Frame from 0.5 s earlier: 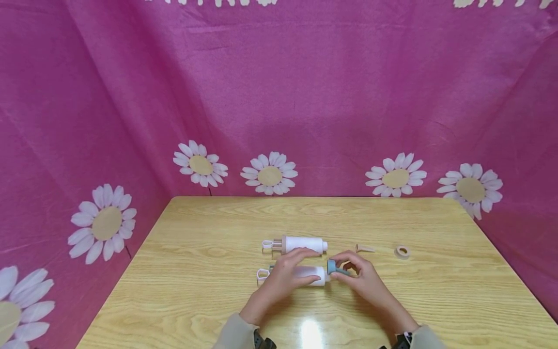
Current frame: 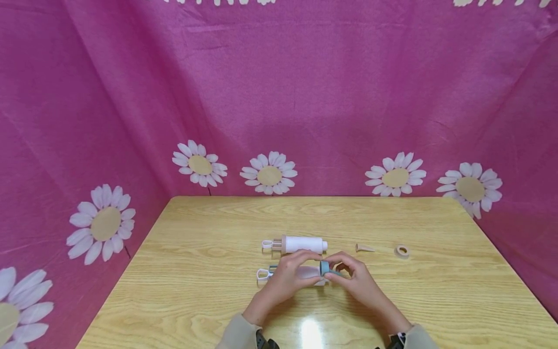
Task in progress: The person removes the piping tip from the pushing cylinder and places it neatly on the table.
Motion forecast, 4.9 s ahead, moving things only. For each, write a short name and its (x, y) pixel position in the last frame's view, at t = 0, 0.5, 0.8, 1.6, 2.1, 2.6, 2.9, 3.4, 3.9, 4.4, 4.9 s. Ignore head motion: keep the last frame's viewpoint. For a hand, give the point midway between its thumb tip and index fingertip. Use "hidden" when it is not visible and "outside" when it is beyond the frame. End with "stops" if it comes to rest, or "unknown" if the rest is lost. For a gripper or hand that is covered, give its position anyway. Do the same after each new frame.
blue piping tip: (334, 271) (332, 268) (331, 268) (323, 270) (322, 267) (313, 265) (312, 265) (326, 264) (345, 268) (359, 270) (369, 273)
blue screw ring: (324, 268) (321, 265) (320, 265) (325, 270) (323, 266) (331, 264) (337, 264) (354, 265) (380, 268) (400, 269) (412, 271)
left hand: (325, 264) (321, 261) (321, 263) (322, 266) (320, 263) (314, 263) (314, 263) (325, 262) (345, 266) (357, 269) (369, 271)
right hand: (327, 263) (338, 263) (337, 265) (333, 266) (324, 262) (332, 261) (338, 260) (356, 261) (379, 263) (400, 266) (412, 268)

